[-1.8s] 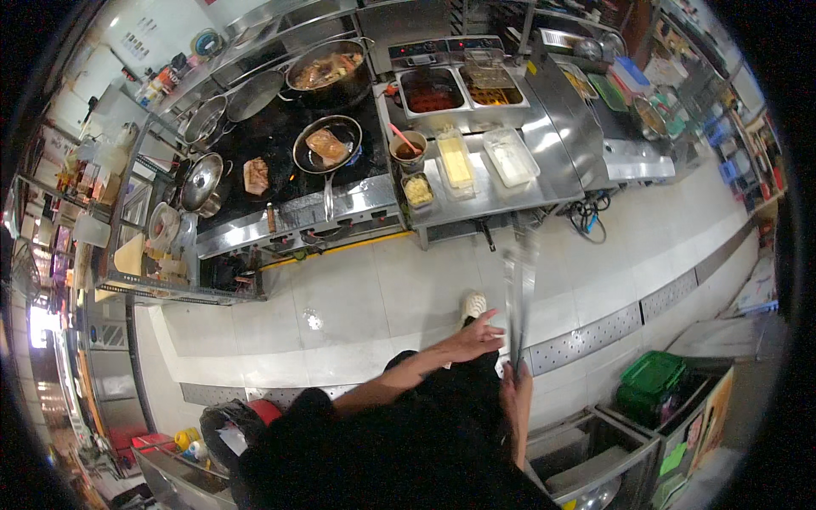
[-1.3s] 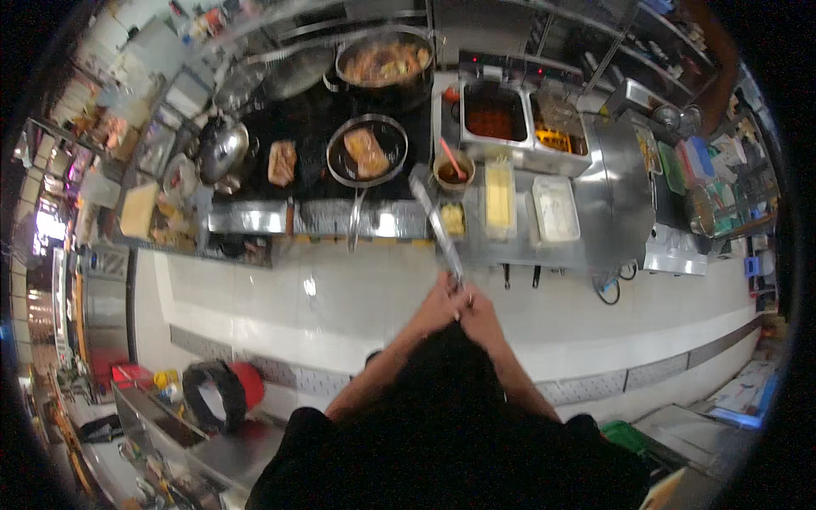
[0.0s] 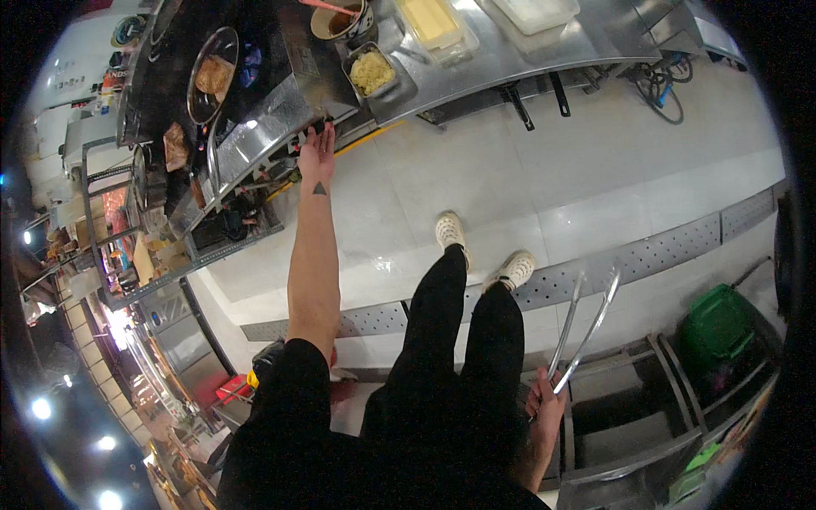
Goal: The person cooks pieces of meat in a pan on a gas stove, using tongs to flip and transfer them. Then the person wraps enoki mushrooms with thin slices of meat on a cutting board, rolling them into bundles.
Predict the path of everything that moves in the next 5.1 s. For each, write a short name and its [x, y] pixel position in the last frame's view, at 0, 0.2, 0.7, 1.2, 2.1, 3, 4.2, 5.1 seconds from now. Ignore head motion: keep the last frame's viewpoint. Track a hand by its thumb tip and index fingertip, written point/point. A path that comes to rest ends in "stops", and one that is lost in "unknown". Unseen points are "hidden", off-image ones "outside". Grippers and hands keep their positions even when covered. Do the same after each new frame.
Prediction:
metal tongs: [580, 334] [580, 334] [569, 335] [567, 335] [567, 336] [565, 336] [538, 279] [217, 83]
left hand: [311, 131]/[315, 128] [311, 131]/[316, 131] [307, 130]/[306, 136] [306, 130]/[305, 134] [306, 127]/[306, 135] [303, 129]/[304, 137] [375, 334]/[364, 330] [247, 177]/[250, 171]
right hand: [545, 373]/[543, 375] [545, 375]/[541, 379] [536, 377]/[531, 380] [536, 377]/[530, 380] [536, 377]/[529, 379] [536, 377]/[527, 382] [565, 352]/[538, 345] [229, 96]/[252, 53]

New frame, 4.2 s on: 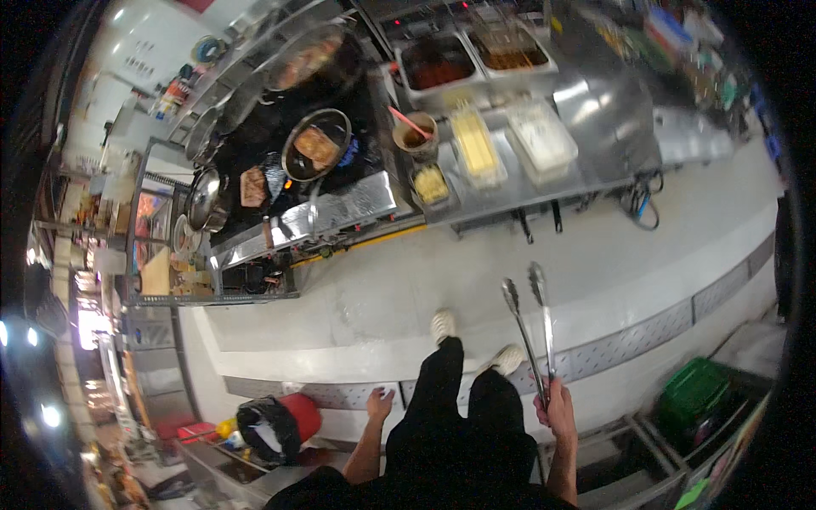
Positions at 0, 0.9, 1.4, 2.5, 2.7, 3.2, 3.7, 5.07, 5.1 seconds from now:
metal tongs: [535, 331] [332, 158] [348, 147] [328, 137] [339, 127] [313, 148] [316, 153] [336, 139] [336, 139]
left hand: [393, 391]/[382, 388] [335, 237]/[331, 234] [346, 220]/[353, 222] [351, 232]/[358, 231] [349, 233]/[356, 233] [353, 235]/[361, 237] [350, 235]/[356, 239] stops
right hand: [555, 378]/[535, 381] [345, 173]/[370, 149] [367, 149]/[381, 158] [347, 142]/[376, 152] [348, 128]/[380, 126] [332, 150]/[338, 133] [336, 160]/[342, 137] [360, 142]/[359, 122] [359, 141]/[357, 121]

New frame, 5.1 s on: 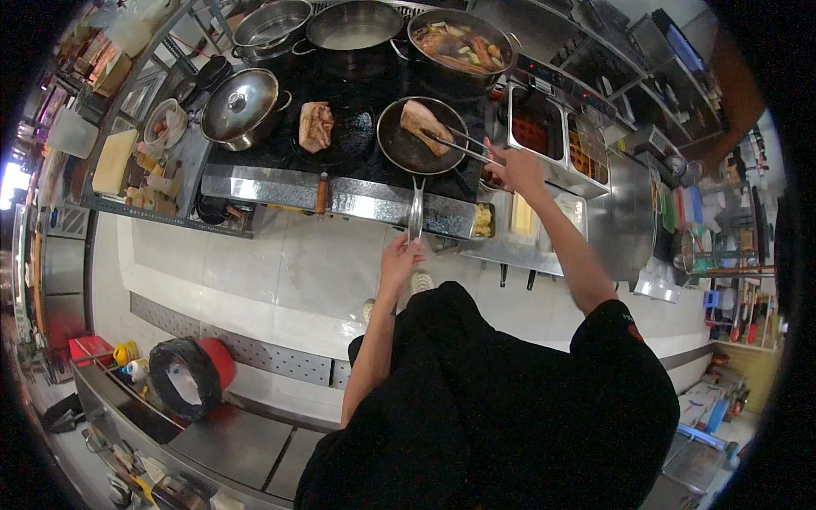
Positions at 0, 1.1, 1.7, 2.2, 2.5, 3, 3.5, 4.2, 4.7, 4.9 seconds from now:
metal tongs: [459, 145] [436, 131] [334, 152] [350, 150] [340, 157] [342, 169] [325, 175] [353, 129] [341, 140] [339, 136]
wide slab of seared pork: [426, 127] [434, 111] stops
left hand: [416, 240]/[416, 239] [391, 234]/[391, 232] [317, 323]/[322, 320] [260, 348]/[267, 345] [281, 349]/[288, 347] [273, 333]/[280, 332] [295, 286]/[300, 283] [281, 304]/[288, 303] [286, 308]/[292, 307] [288, 309]/[293, 309]
right hand: [485, 169]/[489, 147] [474, 165]/[482, 141] [338, 182]/[358, 161] [365, 169]/[362, 173] [360, 172]/[346, 177] [365, 177]/[346, 190] [332, 204]/[361, 183] [365, 152]/[379, 143] [352, 163]/[365, 140] [354, 165]/[371, 142]

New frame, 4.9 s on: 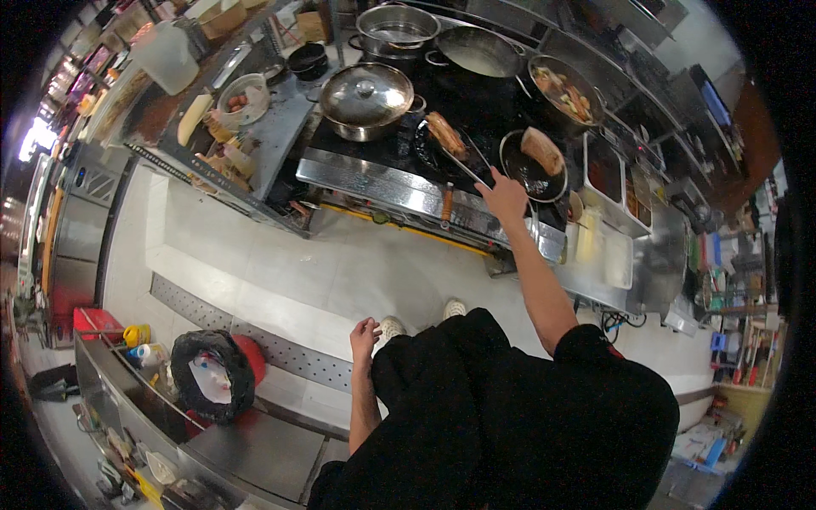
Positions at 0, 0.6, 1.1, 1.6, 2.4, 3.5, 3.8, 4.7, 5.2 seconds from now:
metal tongs: [468, 157] [473, 170] [484, 161] [486, 174] [484, 179] [452, 178] [454, 175] [504, 198] [569, 488]
narrow piece of browned pork belly: [446, 135] [445, 133] [459, 128] [462, 141] [456, 141] [439, 144] [436, 143] [445, 145] [445, 145]
left hand: [370, 318]/[372, 319] [438, 216]/[441, 221] [449, 196]/[455, 209] [439, 213]/[443, 222] [414, 283]/[407, 284] [385, 320]/[383, 321] [363, 325]/[363, 326] [375, 296]/[374, 293] [410, 352]/[401, 349]
right hand: [480, 187]/[495, 169] [483, 191]/[494, 174] [488, 186]/[497, 173] [480, 201]/[496, 184] [478, 206]/[497, 185] [446, 199]/[462, 187] [448, 200]/[471, 189] [498, 226]/[490, 223] [523, 497]/[531, 491]

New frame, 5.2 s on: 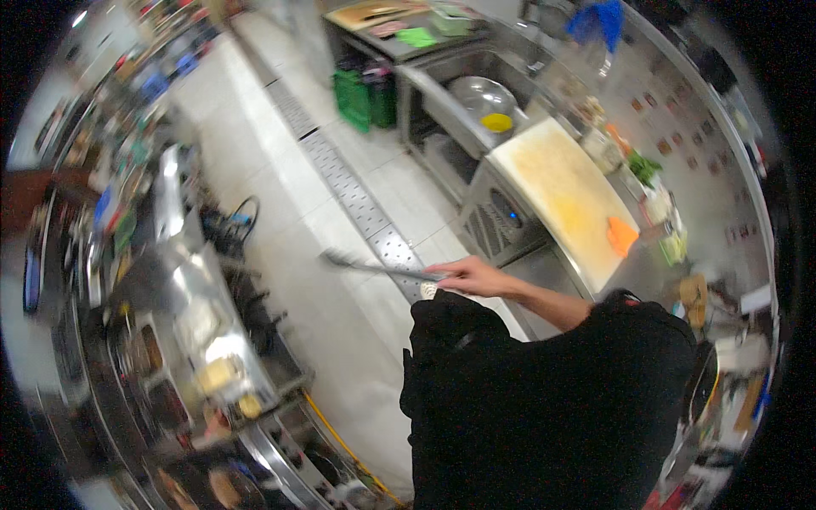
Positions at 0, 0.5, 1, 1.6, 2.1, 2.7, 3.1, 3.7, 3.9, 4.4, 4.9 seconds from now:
metal tongs: [383, 269] [572, 189] [576, 195] stops
thin slice of raw meat: hidden hidden hidden hidden hidden hidden [384, 41] [382, 16] [380, 5] [336, 9] [353, 22]
left hand: [417, 421]/[422, 424] [327, 303]/[330, 308] [302, 187]/[303, 193] [338, 55]/[339, 59] [335, 35]/[337, 39] [372, 36]/[378, 37] [378, 44]/[380, 44] [395, 13]/[393, 15] outside outside [339, 23]/[338, 28]
right hand: [440, 286]/[427, 271] [568, 229]/[583, 229] [570, 240]/[586, 246] [374, 37]/[376, 34] [380, 46]/[382, 45] [383, 42]/[385, 43] [384, 42]/[385, 43] [391, 31]/[384, 40] [394, 11]/[385, 13] [354, 14]/[352, 16] [371, 11]/[374, 14]

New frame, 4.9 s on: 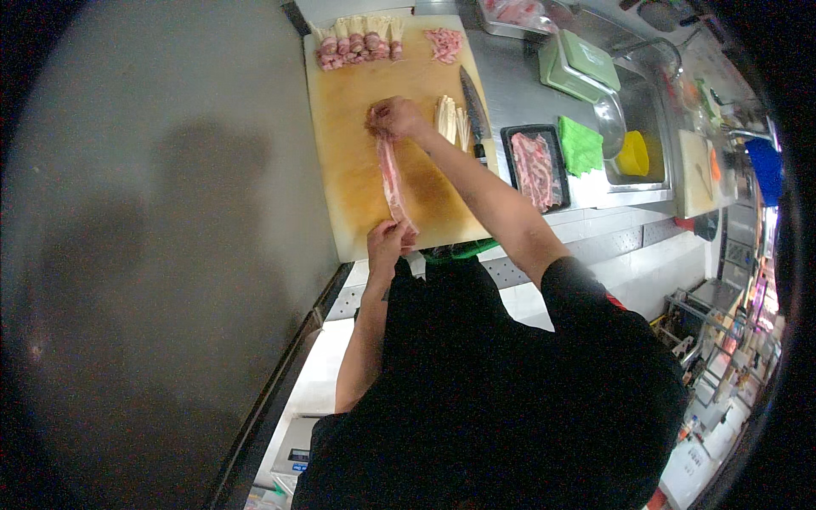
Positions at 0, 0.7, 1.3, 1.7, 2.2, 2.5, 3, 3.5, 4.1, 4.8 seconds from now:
thin slice of raw meat: [391, 181] [387, 162] [390, 168] stops
small bunch of enoki mushrooms: [449, 121] [449, 121] [448, 118] [450, 118] [449, 118] [464, 114] [380, 203] [398, 222] stops
left hand: [404, 220]/[406, 226] [415, 193]/[408, 196] [437, 144]/[430, 144] [440, 139]/[429, 140] [439, 138]/[428, 140] [440, 142]/[427, 147] [359, 224]/[348, 214] [393, 227]/[390, 214] [398, 229]/[396, 215] [393, 232]/[389, 209]
right hand: [370, 124]/[375, 121] [458, 148]/[466, 153] [439, 135]/[452, 141] [444, 133]/[452, 140] [444, 132]/[447, 141] [462, 132]/[463, 139] [402, 214]/[400, 205] [426, 219]/[426, 208] [457, 156]/[459, 155] [472, 124]/[479, 123]

